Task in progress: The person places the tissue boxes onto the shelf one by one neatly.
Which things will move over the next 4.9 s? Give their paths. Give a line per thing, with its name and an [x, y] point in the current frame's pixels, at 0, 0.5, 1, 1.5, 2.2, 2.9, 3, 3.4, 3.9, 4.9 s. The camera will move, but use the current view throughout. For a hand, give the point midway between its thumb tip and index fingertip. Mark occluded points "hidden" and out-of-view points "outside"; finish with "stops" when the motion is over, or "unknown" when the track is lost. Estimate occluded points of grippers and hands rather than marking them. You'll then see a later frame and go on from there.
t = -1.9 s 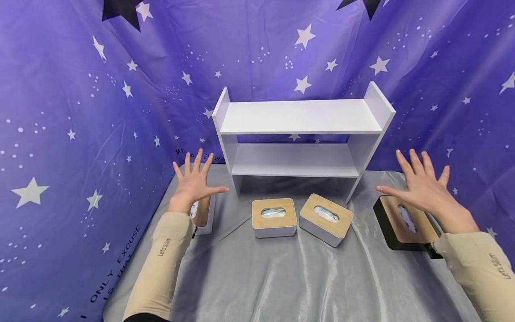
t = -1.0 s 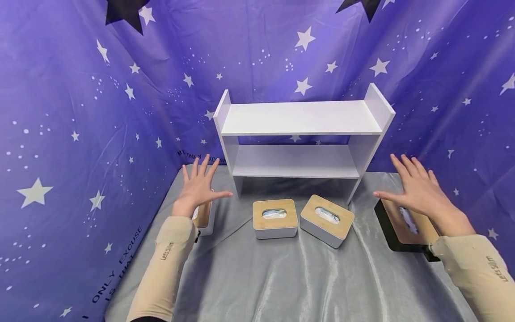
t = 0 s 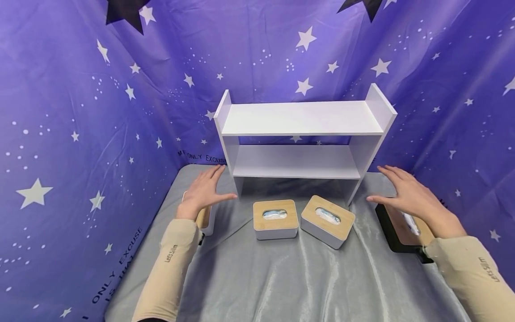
left hand: [233, 181] [236, 186] [239, 189] [242, 194] [248, 203] [256, 212] [258, 213] [261, 216] stops
right hand: [380, 183] [374, 186] [370, 190] [363, 195] [353, 200] [341, 209] [339, 210] [330, 214] [313, 220] [297, 226]

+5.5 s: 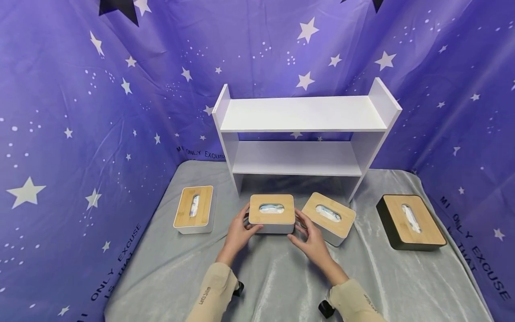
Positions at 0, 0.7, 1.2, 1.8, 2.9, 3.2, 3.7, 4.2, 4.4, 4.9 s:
white tissue box with wooden lid: [272, 213] [275, 205] [279, 201] [281, 194] [278, 172] [278, 167] [277, 162] [274, 161] stops
left hand: [259, 214] [261, 207] [264, 204] [264, 198] [257, 177] [257, 172] [256, 166] stops
right hand: [296, 223] [305, 215] [309, 212] [313, 206] [312, 183] [313, 178] [313, 172] [309, 170] [307, 169] [304, 168]

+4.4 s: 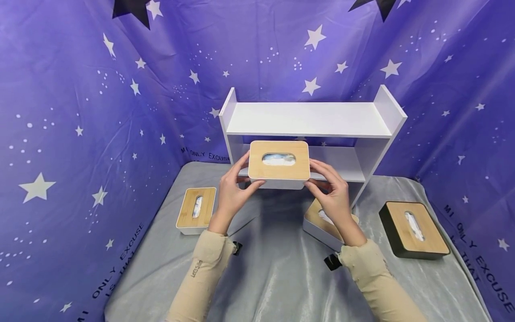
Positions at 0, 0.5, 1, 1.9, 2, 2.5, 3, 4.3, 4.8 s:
white tissue box with wooden lid: [279, 165] [277, 165] [277, 166] [276, 167] [276, 167] [276, 166] [273, 164] [266, 158] [265, 157]
left hand: [260, 167] [260, 166] [261, 166] [261, 166] [261, 165] [261, 165] [258, 165] [247, 168] [248, 168]
right hand: [312, 173] [309, 172] [306, 171] [304, 170] [304, 170] [303, 172] [300, 175] [291, 176] [288, 178]

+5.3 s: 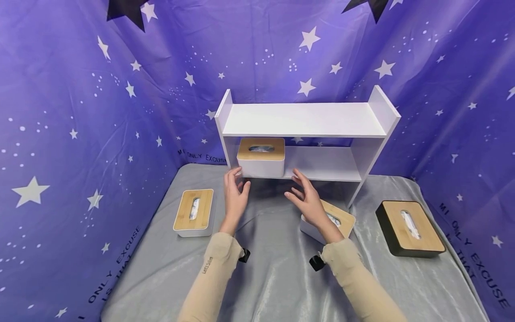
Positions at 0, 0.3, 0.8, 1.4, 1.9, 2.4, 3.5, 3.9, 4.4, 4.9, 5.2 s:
left hand: [249, 175] [257, 183] [270, 190] [287, 200] [300, 205] [310, 211] [311, 217] [310, 220] [309, 228] stops
right hand: [294, 181] [303, 184] [318, 190] [334, 202] [351, 213] [356, 222] [352, 230] [350, 230] [351, 233] stops

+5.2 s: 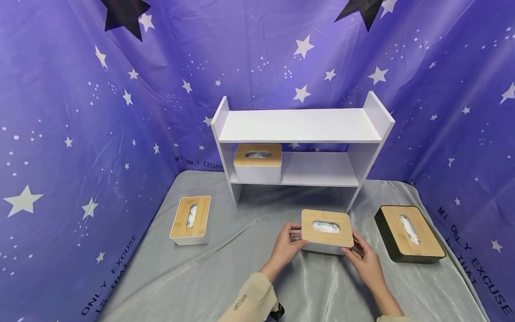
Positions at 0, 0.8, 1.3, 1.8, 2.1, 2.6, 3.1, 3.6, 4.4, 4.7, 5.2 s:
white tissue box with wooden lid: [327, 231] [327, 223] [328, 217] [328, 209] [328, 203] [326, 195] [326, 188] [326, 183] [324, 179] [324, 177] [324, 171]
left hand: [309, 236] [309, 227] [308, 222] [308, 213] [308, 207] [306, 199] [306, 195] [305, 191] [305, 192] [307, 189] [308, 187]
right hand: [352, 239] [354, 231] [355, 226] [357, 217] [357, 211] [355, 202] [354, 195] [353, 189] [356, 188] [355, 185] [351, 184]

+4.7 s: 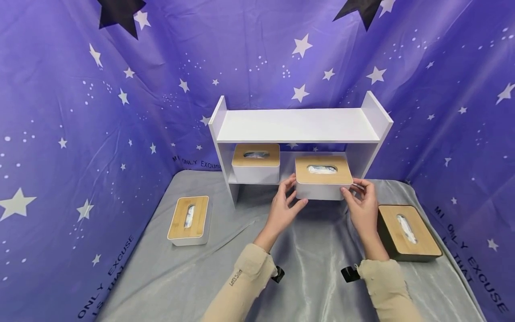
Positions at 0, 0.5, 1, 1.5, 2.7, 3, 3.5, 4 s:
white tissue box with wooden lid: [323, 177] [322, 171] [321, 167] [321, 163] stops
left hand: [306, 189] [307, 187] [307, 185] [307, 181] [293, 198] [284, 201] [265, 204] [236, 204]
right hand: [354, 185] [350, 184] [344, 184] [341, 182] [328, 197] [323, 202] [316, 210] [318, 215]

